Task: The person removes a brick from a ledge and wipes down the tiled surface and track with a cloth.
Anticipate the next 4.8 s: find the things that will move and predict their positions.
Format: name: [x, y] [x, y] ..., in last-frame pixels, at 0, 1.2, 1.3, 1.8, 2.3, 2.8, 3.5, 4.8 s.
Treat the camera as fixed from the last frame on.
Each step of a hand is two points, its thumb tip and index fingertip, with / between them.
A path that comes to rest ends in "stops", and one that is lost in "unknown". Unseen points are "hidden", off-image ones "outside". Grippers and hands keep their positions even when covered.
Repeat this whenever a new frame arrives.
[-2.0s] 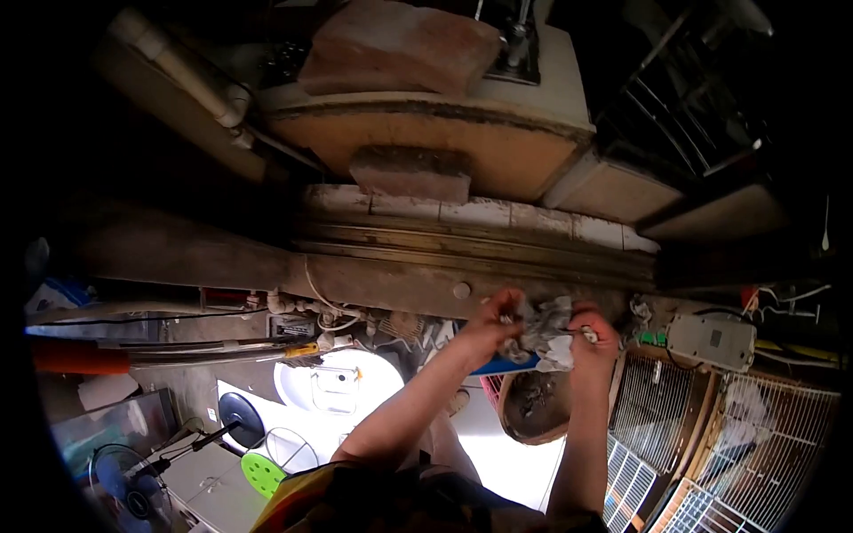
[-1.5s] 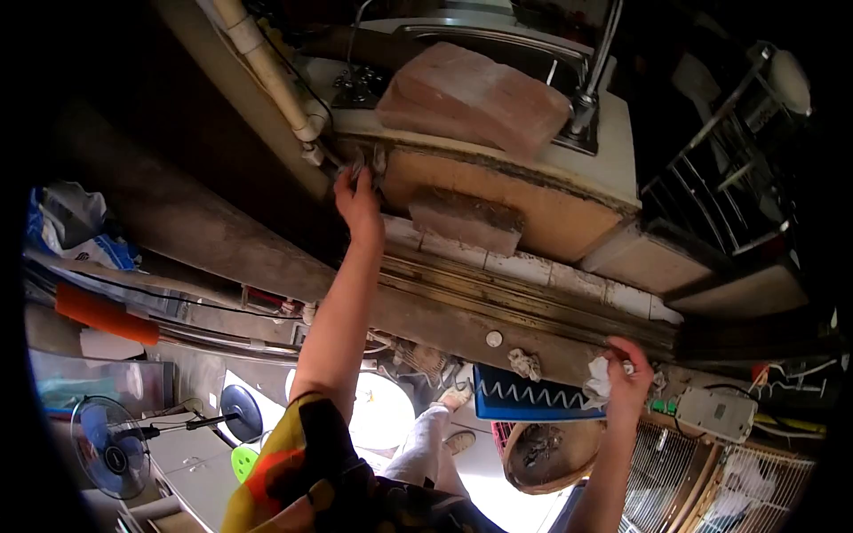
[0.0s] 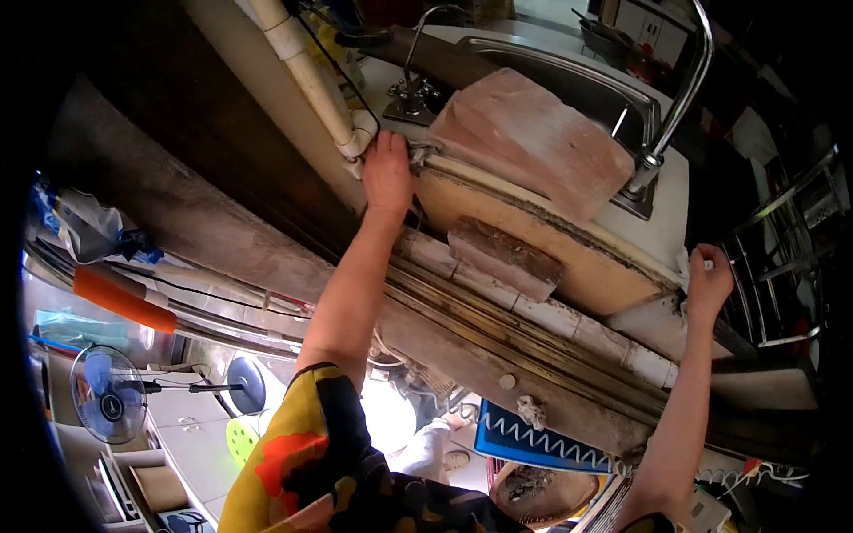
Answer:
soiled grey wiping cloth: [414, 157] [558, 224] [561, 225] [582, 244] [562, 251] [573, 253] [575, 259] [515, 222]
white crumpled wipe: [685, 277] [680, 265] [680, 266] [680, 264] [682, 266] [680, 266] [681, 267] [692, 299]
left hand: [401, 164]/[401, 147] [558, 242]/[556, 228] [561, 244]/[559, 228] [587, 263]/[580, 251] [555, 252]/[536, 244] [572, 240]/[555, 234] [579, 254]/[565, 239] [489, 225]/[490, 209]
right hand: [699, 251]/[701, 247] [690, 251]/[694, 247] [691, 253]/[694, 249] [694, 251]/[696, 249] [695, 253]/[697, 250] [694, 254]/[697, 251] [695, 255]/[697, 251] [716, 266]/[720, 264]

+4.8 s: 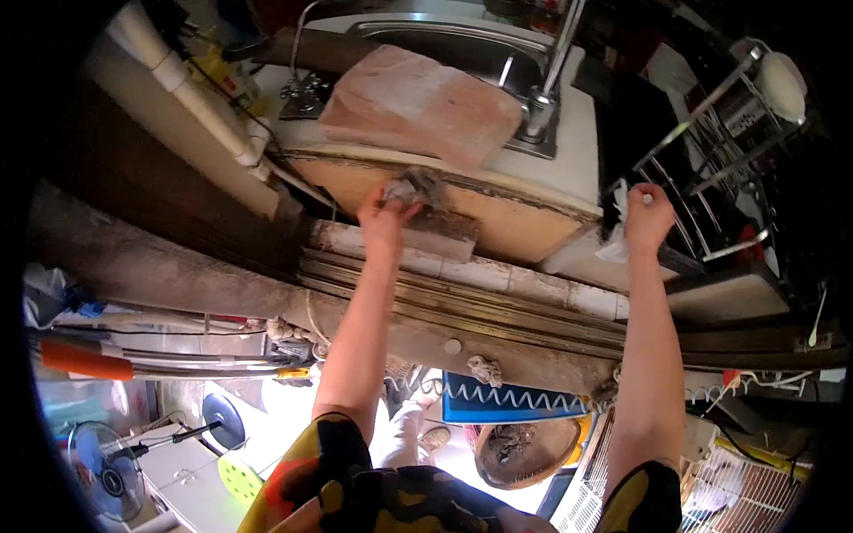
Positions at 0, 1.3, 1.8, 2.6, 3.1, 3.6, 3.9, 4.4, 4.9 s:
long dirty brown brick: [433, 232] [433, 232] [433, 232] [433, 232] [433, 232] [433, 232] [433, 232] [421, 228] [419, 242]
soiled grey wiping cloth: [416, 189] [459, 227] [457, 224] [472, 229] [606, 229] [518, 288] [367, 235] [352, 221] [353, 245]
white crumpled wipe: [617, 227] [616, 219] [614, 222] [641, 236] [554, 384] [545, 398] [528, 371] [473, 286] [472, 292]
left hand: [390, 198]/[390, 182] [455, 216]/[447, 214] [455, 223]/[446, 212] [465, 239]/[475, 231] [597, 238]/[609, 225] [524, 294]/[527, 282] [376, 238]/[375, 228] [357, 222]/[355, 216] [354, 239]/[354, 225]
right hand: [636, 189]/[640, 187] [633, 187]/[636, 185] [630, 186]/[633, 185] [668, 218]/[664, 218] [570, 369]/[569, 366] [560, 378]/[559, 374] [537, 348]/[539, 338] [458, 252]/[479, 227] [453, 264]/[482, 234]

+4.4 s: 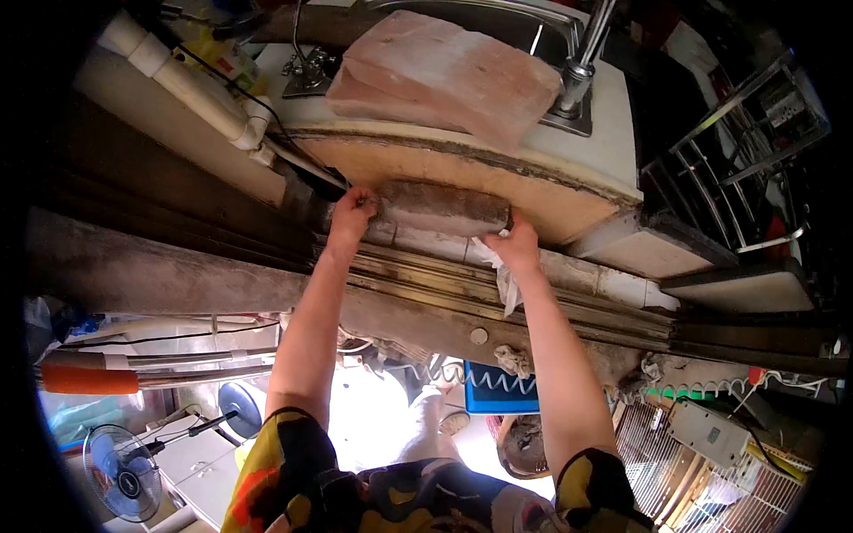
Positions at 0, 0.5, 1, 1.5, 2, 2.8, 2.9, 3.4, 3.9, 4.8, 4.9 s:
long dirty brown brick: [443, 209] [442, 225] [541, 283] [599, 322] [585, 312] [596, 330] stops
soiled grey wiping cloth: [368, 204] [370, 230] [483, 252] [614, 274] [490, 232] [340, 195] [340, 190] [341, 191] [342, 193] hidden hidden
white crumpled wipe: [501, 272] [500, 279] [569, 368] [587, 404] [579, 383] [588, 400] stops
left hand: [373, 205]/[371, 198] [370, 224]/[370, 209] [481, 245]/[486, 223] [606, 280]/[615, 267] [623, 413]/[632, 406] [334, 210]/[334, 195] [333, 201]/[334, 185] [334, 221]/[332, 224] [330, 205]/[333, 202] [333, 221]/[333, 224] [334, 224]/[336, 227]
right hand: [484, 236]/[507, 209] [480, 249]/[511, 216] [573, 334]/[604, 317] [605, 379]/[627, 373] [593, 380]/[615, 371] [597, 380]/[625, 369] stops

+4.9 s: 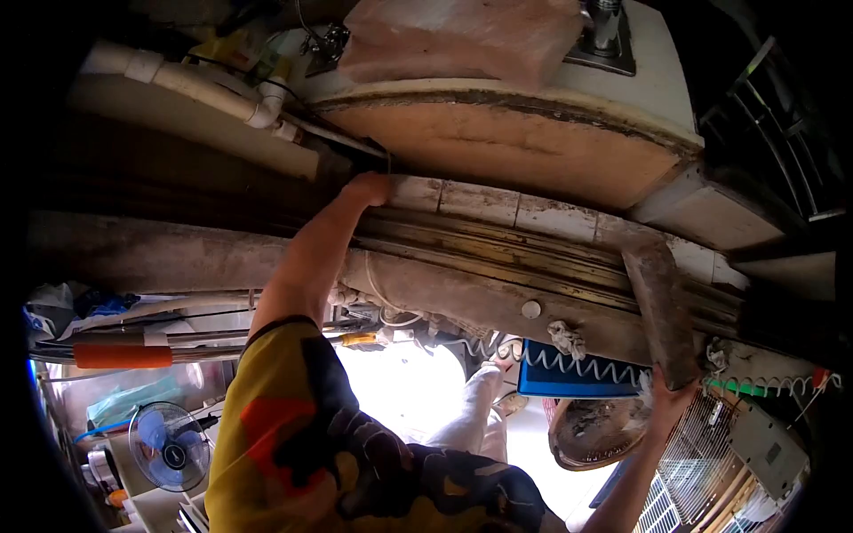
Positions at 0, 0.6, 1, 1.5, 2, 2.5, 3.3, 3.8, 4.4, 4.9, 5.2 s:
long dirty brown brick: [661, 310] [660, 313] [660, 312] [661, 311] [660, 311] [661, 309] [659, 309] [662, 313] [661, 309] [658, 335] [654, 348]
soiled grey wiping cloth: hidden hidden [402, 188] [400, 191] [513, 213] [429, 193] [559, 209] [474, 190] [592, 220] [574, 215] [605, 221]
white crumpled wipe: [642, 392] [642, 397] [642, 394] [642, 394] [639, 394] [640, 398] [641, 396] [645, 405] [648, 398] [641, 410] [660, 415]
left hand: [375, 194]/[378, 197] [372, 191]/[374, 189] [395, 195]/[409, 184] [387, 193]/[403, 184] [502, 218]/[510, 214] [425, 199]/[433, 188] [548, 215]/[556, 203] [475, 190]/[469, 179] [580, 218]/[594, 209] [570, 217]/[577, 203] [598, 221]/[605, 212]
right hand: [661, 367]/[691, 357] [658, 367]/[687, 353] [659, 365]/[687, 355] [660, 366]/[690, 356] [660, 363]/[687, 354] [660, 367]/[690, 356] [660, 368]/[689, 355] [665, 367]/[694, 353] [662, 371]/[692, 355] [655, 389]/[687, 376] [665, 394]/[694, 372]

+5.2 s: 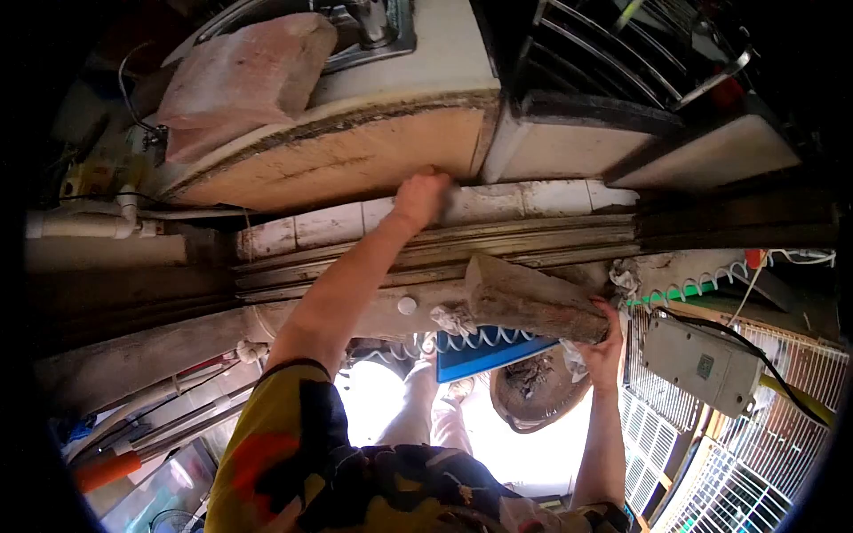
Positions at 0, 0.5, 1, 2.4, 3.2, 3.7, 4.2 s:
soiled grey wiping cloth: [446, 197] [444, 199] [498, 198] [579, 203] [503, 208] [399, 220] [443, 199]
white crumpled wipe: [574, 360] [588, 349] [581, 355] [575, 419] [567, 430] [559, 435] [554, 430]
left hand: [440, 200]/[444, 189] [440, 201]/[445, 188] [487, 199]/[493, 193] [564, 203]/[579, 208] [490, 216]/[506, 218] [394, 219]/[409, 219] [430, 198]/[445, 196]
right hand: [571, 338]/[595, 306] [581, 326]/[595, 287] [582, 320]/[609, 286] [587, 396]/[591, 387] [580, 408]/[582, 401] [569, 411]/[572, 404] [563, 407]/[567, 399]

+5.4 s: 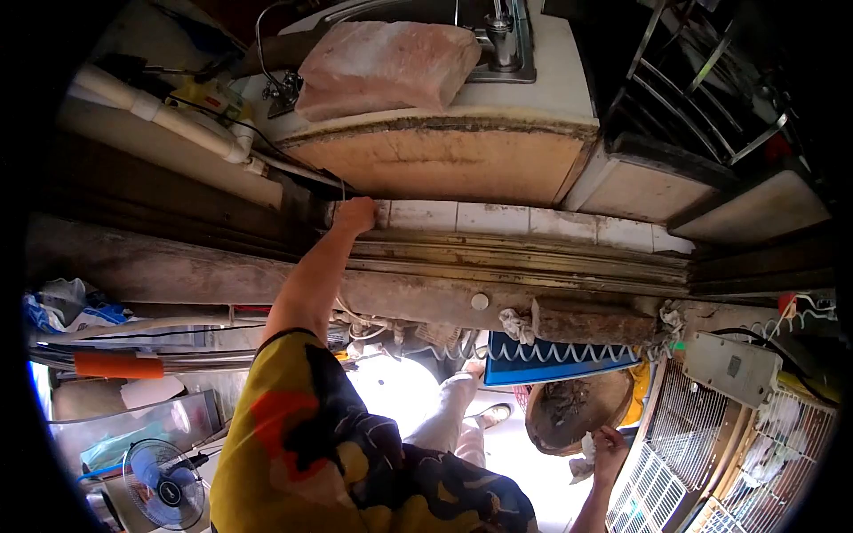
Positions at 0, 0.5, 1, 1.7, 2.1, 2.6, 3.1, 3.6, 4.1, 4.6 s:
soiled grey wiping cloth: hidden hidden [407, 210] [570, 388] stops
white crumpled wipe: [585, 456] [585, 453] [582, 474] [585, 491] [605, 475] [594, 463] [587, 453] [596, 478] [610, 438] [577, 433]
dark grey crumpled rag: hidden hidden hidden [664, 357] [664, 357] [664, 357] [664, 357] [669, 361] [654, 336] [448, 305]
left hand: [364, 217]/[365, 220] [378, 213]/[375, 219] [406, 216]/[404, 205] [582, 413]/[575, 392] [589, 456]/[587, 458] [575, 486]/[577, 477] [626, 412]/[641, 394] [661, 369]/[668, 353] [654, 350]/[664, 316] [413, 284]/[417, 270]
right hand: [599, 435]/[604, 428] [601, 434]/[605, 427] [600, 453]/[604, 448] [613, 478]/[606, 472] [625, 474]/[620, 461] [605, 464]/[605, 449] [595, 458]/[601, 446] [607, 482]/[613, 471] [636, 426]/[632, 423] [603, 419]/[598, 412]

